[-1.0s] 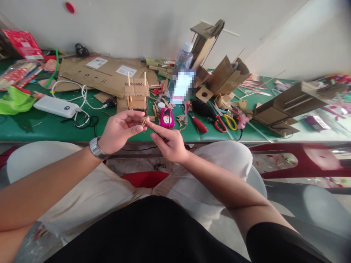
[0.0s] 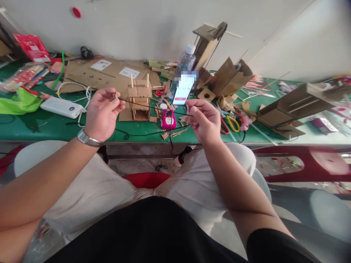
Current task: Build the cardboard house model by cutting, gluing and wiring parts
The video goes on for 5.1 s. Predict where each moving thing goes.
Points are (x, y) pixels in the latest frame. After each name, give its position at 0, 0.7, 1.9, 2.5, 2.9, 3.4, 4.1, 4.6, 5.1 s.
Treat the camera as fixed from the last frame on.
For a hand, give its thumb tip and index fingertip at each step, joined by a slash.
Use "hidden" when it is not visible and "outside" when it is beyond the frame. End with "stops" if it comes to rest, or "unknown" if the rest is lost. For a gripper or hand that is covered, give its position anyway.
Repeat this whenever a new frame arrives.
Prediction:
small square cardboard piece: (115, 96) (37, 60) (138, 131) (140, 132) hidden hidden hidden hidden (98, 112)
black string: (151, 134) (153, 78) (218, 119) (218, 122) (215, 126) (208, 124) (218, 126) (222, 126) (200, 139)
left hand: (121, 100)/(113, 92) (51, 63)/(35, 58) (139, 137)/(143, 132) (140, 136)/(142, 129) (145, 134)/(144, 133) (131, 128)/(128, 129) (94, 100)/(92, 100) (92, 101)/(88, 99) (97, 110)/(94, 108)
right hand: (191, 107)/(187, 104) (268, 80)/(271, 82) (297, 83)/(307, 79) (317, 75)/(283, 72) (265, 85)/(224, 81) (248, 84)/(208, 82) (283, 79)/(231, 89) (279, 82)/(227, 92) (224, 101)/(182, 117)

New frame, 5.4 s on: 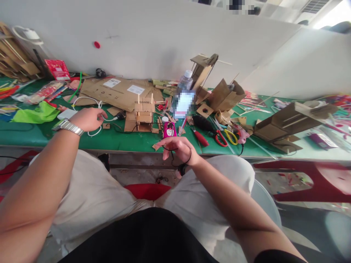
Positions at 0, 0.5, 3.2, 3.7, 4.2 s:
black string: (178, 157) (164, 175) (92, 128) stops
scissors with red and yellow handles: (223, 134) (223, 134) (223, 134) (228, 136) (249, 110)
left hand: (101, 122)/(105, 119) (136, 140)/(146, 131) (109, 103)/(110, 100) (113, 107)/(114, 102) (132, 118)/(127, 103)
right hand: (176, 142)/(158, 145) (150, 175)/(141, 168) (219, 138)/(222, 130) (219, 134)/(229, 125) (235, 110)/(239, 101)

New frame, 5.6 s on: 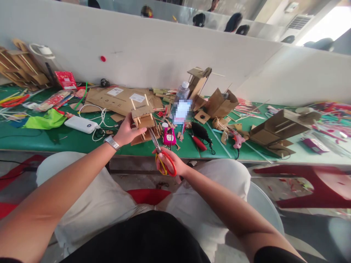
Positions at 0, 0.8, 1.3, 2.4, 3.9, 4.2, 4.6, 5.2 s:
small cardboard house model: (144, 122) (141, 121) (139, 121) (140, 121) (145, 129) (144, 128) (137, 126) (144, 128)
scissors with red and yellow handles: (161, 156) (159, 157) (162, 155) (163, 156) (165, 148) (166, 148) (164, 147) (165, 155)
left hand: (147, 129)/(141, 115) (145, 129)/(130, 105) (144, 131)/(126, 103) (140, 132)/(134, 105) (139, 137)/(139, 123) (141, 144)/(138, 142) (143, 132)/(137, 138) (147, 134)/(141, 139)
right hand: (159, 153)/(154, 155) (155, 159)/(151, 155) (157, 158)/(154, 152) (156, 159)/(157, 148) (167, 151)/(163, 142) (166, 151)/(162, 142) (164, 151)/(162, 142) (161, 155)/(159, 150)

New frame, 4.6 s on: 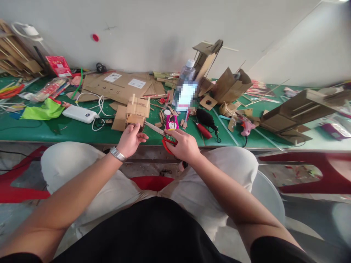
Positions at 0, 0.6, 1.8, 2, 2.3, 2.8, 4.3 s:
small cardboard house model: (136, 113) (144, 116) (136, 111) (136, 111) (138, 112) (140, 111) (136, 115)
scissors with red and yellow handles: (166, 136) (167, 144) (157, 143) (157, 143) (169, 135) (173, 129) (161, 142)
left hand: (143, 120)/(138, 126) (147, 122)/(141, 127) (146, 127)/(138, 120) (145, 126)/(138, 119) (145, 129)/(140, 120) (146, 125)/(143, 124) (143, 135)/(141, 140)
right hand: (166, 140)/(164, 131) (162, 144)/(161, 138) (168, 154)/(156, 146) (163, 157)/(156, 147) (178, 139)/(164, 139) (173, 135)/(174, 134) (170, 145)/(166, 144)

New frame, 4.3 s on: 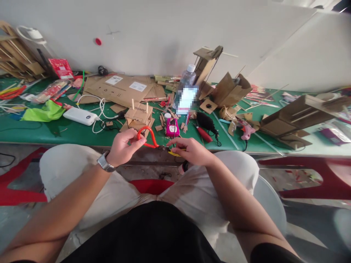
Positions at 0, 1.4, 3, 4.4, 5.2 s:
small cardboard house model: (138, 118) (138, 118) (138, 118) (141, 122) (156, 128)
scissors with red and yellow handles: (162, 146) (174, 150) (171, 154) (201, 141) (189, 151)
left hand: (144, 138)/(141, 144) (145, 141)/(149, 155) (142, 137)/(143, 154) (139, 133)/(136, 119) (147, 135)/(149, 125)
right hand: (170, 149)/(166, 147) (167, 151)/(161, 162) (163, 165)/(156, 160) (195, 130)/(184, 143) (176, 146)/(170, 143)

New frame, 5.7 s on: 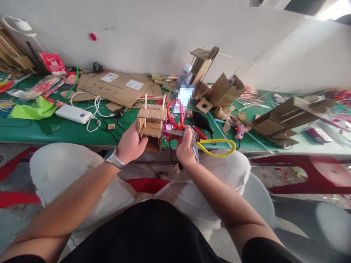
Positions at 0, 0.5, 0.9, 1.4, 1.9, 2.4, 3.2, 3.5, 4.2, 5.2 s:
small cardboard house model: (151, 125) (143, 120) (143, 121) (143, 121) (143, 121) (143, 121) (143, 121) (143, 121) (143, 121) (157, 127)
scissors with red and yellow handles: (188, 146) (191, 143) (185, 147) (176, 151) (168, 150) (160, 153) (160, 162) (159, 162) (189, 141) (185, 143)
left hand: (143, 135)/(147, 124) (138, 129)/(138, 114) (133, 132)/(124, 113) (145, 135)/(144, 125) (141, 129)/(141, 121) (136, 129)/(140, 120) (145, 134)/(151, 127) (149, 134)/(157, 127) (133, 132)/(133, 115) (146, 136)/(147, 128)

